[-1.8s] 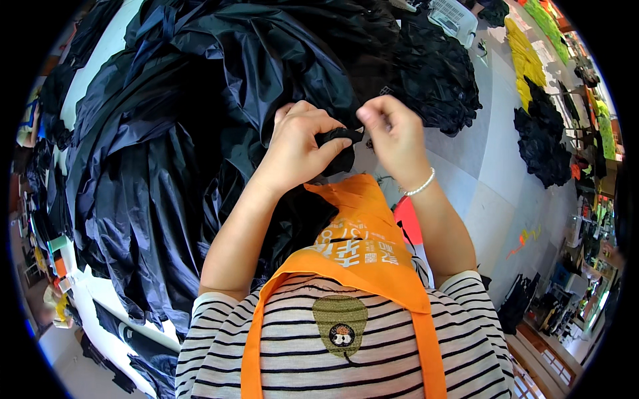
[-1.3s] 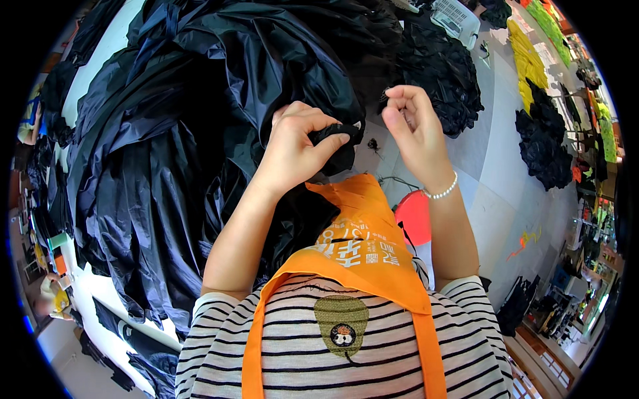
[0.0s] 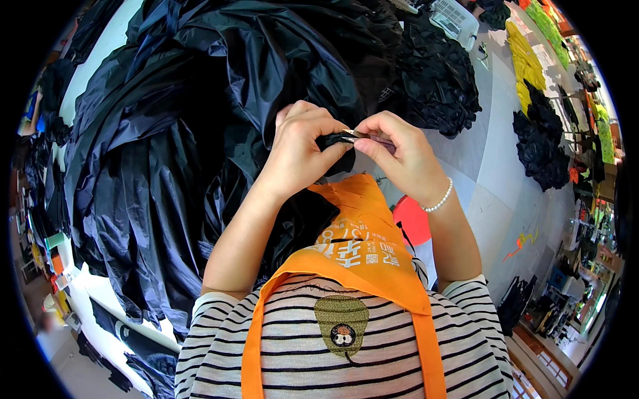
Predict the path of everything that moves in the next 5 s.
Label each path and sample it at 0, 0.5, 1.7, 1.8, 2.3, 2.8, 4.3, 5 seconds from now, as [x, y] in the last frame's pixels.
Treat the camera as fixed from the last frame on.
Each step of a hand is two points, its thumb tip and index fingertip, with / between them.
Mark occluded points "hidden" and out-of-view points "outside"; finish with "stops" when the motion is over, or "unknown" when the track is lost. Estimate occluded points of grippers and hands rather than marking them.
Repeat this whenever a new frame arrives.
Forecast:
small metal thread snips: [369, 138] [376, 134] [371, 138] [366, 137] [387, 131] [408, 126] [413, 106] [389, 119]
black nylon garment with elastic cuffs: [297, 85] [297, 80] [298, 81] [297, 80] [304, 78] [320, 76] [301, 70] [295, 70]
left hand: [344, 145]/[343, 135] [348, 148]/[334, 134] [351, 153]/[320, 141] [352, 156]/[322, 142] [354, 158]/[335, 120] [328, 86]/[323, 54] [341, 118]/[328, 121] [334, 118]/[321, 121]
right hand: [359, 142]/[361, 136] [350, 140]/[358, 130] [361, 145]/[367, 134] [361, 143]/[366, 135] [364, 150]/[346, 138] [375, 128]/[383, 138] [378, 100]/[378, 93] [386, 121]/[386, 117]

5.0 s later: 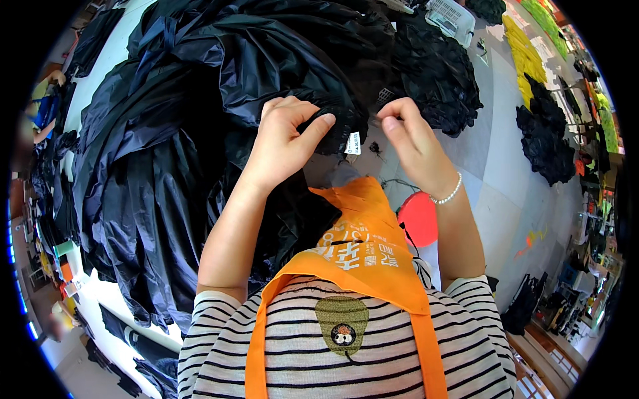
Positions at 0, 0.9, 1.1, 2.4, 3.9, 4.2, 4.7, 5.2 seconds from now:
small metal thread snips: [383, 121] [360, 115] [357, 116] hidden hidden hidden hidden [337, 88]
black nylon garment with elastic cuffs: [290, 78] [281, 77] [277, 79] [190, 131] [153, 134] stops
black nylon garment with elastic cuffs: hidden hidden hidden hidden [299, 98] [291, 85] [298, 78] [304, 73]
left hand: [329, 122]/[318, 126] [328, 127]/[317, 128] [327, 127]/[318, 129] [278, 144]/[269, 130] [220, 195]/[211, 190] [220, 186]/[211, 182] [224, 176]/[213, 170] [286, 111]/[281, 98]
right hand: [381, 122]/[381, 119] [351, 121]/[359, 117] [349, 119]/[357, 117] [273, 209]/[251, 187] [266, 72]/[240, 66] [253, 67]/[235, 58] [278, 109]/[278, 111] [325, 100]/[322, 100]

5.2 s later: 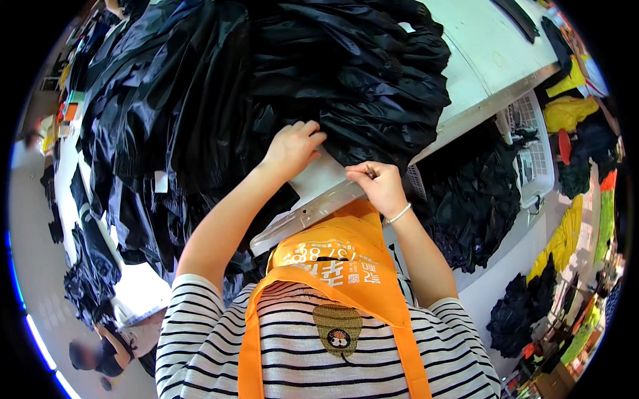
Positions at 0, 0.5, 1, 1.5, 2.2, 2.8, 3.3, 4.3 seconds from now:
small metal thread snips: [370, 173] [378, 109] [338, 135] [324, 120] [353, 124] hidden hidden [398, 137]
black nylon garment with elastic cuffs: [359, 130] [343, 124] [344, 123] [340, 118] [339, 130] [352, 132] [334, 157] [343, 160]
left hand: [314, 153]/[318, 138] [319, 125]/[319, 124] [321, 115]/[322, 118] [315, 105]/[317, 106] [303, 151]/[303, 152] [247, 301]/[240, 293] [371, 204]/[371, 187] [350, 216]/[334, 162]
right hand: [350, 175]/[348, 172] [348, 104]/[351, 97] [331, 138]/[338, 133] [322, 129]/[330, 124] [343, 129]/[354, 116] [376, 169]/[377, 158] [379, 183]/[369, 166] [370, 123]/[390, 134]

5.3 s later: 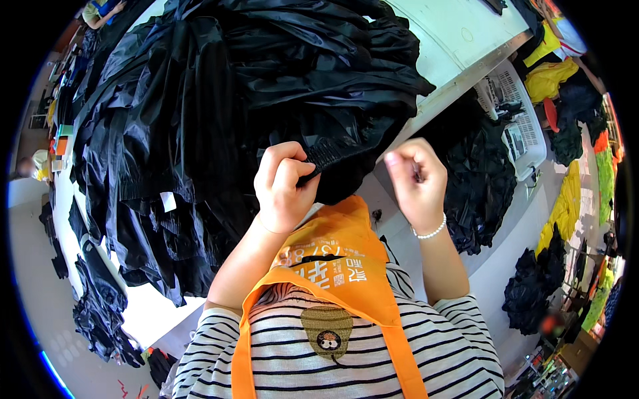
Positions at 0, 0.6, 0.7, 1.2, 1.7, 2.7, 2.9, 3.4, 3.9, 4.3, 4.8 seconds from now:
small metal thread snips: [416, 174] [397, 164] [412, 165] [390, 155] [397, 157] [412, 163] [413, 163] [403, 145] [391, 146] [385, 138] [374, 141]
black nylon garment with elastic cuffs: [324, 150] [333, 160] [336, 160] [339, 154] [331, 151] [349, 154] [349, 153] [336, 144] [325, 153] [328, 161] [317, 160]
left hand: [314, 166]/[310, 168] [353, 172]/[358, 147] [356, 165]/[356, 152] [365, 166]/[361, 156] [328, 134]/[334, 134] [362, 176]/[367, 119] [359, 174]/[369, 128] [361, 164]/[371, 124] [346, 147]/[351, 133] [349, 152]/[348, 140] [334, 148]/[325, 146]
right hand: [379, 160]/[378, 161] [379, 149]/[375, 171] [379, 154]/[378, 163] [383, 154]/[386, 147] [408, 159]/[414, 163] [383, 155]/[389, 155] [387, 157]/[392, 156] [379, 137]/[379, 141] [366, 146]/[370, 135] [361, 138]/[363, 138] [349, 134]/[350, 130]

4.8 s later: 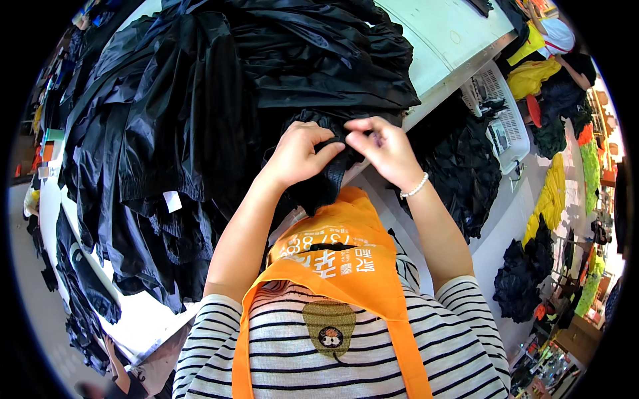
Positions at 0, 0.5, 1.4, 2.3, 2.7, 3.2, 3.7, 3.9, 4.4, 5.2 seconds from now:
small metal thread snips: [376, 139] [388, 119] [365, 139] [360, 139] [356, 139] [354, 142] [358, 141] [379, 135] [356, 152] [356, 150]
left hand: [338, 146]/[329, 144] [325, 138]/[323, 142] [329, 140]/[325, 139] [331, 145]/[326, 143] unknown
right hand: [354, 132]/[354, 129] [361, 110]/[365, 117] [358, 143]/[362, 138] [353, 145]/[359, 137] [348, 145]/[355, 137] [344, 148]/[351, 139] [336, 142]/[342, 143] [356, 136]/[359, 144] [351, 158]/[356, 149] [340, 146]/[347, 146]

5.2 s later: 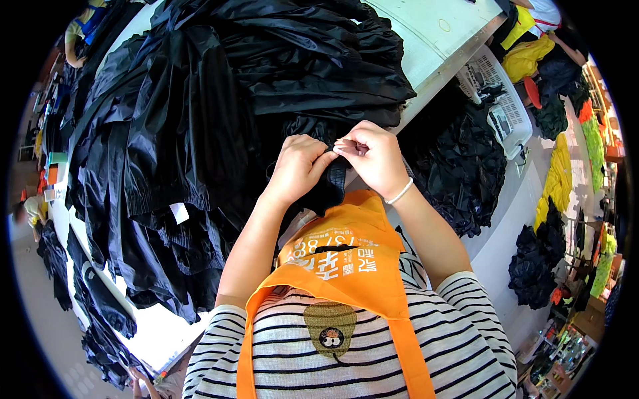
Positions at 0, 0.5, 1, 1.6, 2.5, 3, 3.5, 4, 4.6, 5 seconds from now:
small metal thread snips: [354, 148] [360, 145] [357, 144] [369, 133] [333, 149] [343, 142] [353, 136] [363, 129] [355, 139] [351, 145]
black nylon garment with elastic cuffs: [321, 158] [323, 159] [321, 158] [319, 158] [300, 147] [307, 145] [316, 148] stops
left hand: [334, 155]/[325, 155] [336, 155]/[327, 155] [331, 153]/[325, 151] [329, 154]/[325, 150] [283, 157]/[295, 124] [304, 154]/[313, 150] [309, 158]/[313, 152] [316, 157]/[316, 150] [317, 159]/[314, 151] [321, 162]/[318, 154]
right hand: [339, 146]/[346, 145] [344, 147]/[350, 141] [353, 152]/[359, 141] [362, 142]/[361, 133] [319, 150]/[315, 131] [304, 109]/[302, 111] [323, 126]/[322, 127] [337, 127]/[333, 131] [340, 127]/[341, 131] [329, 147]/[333, 146]

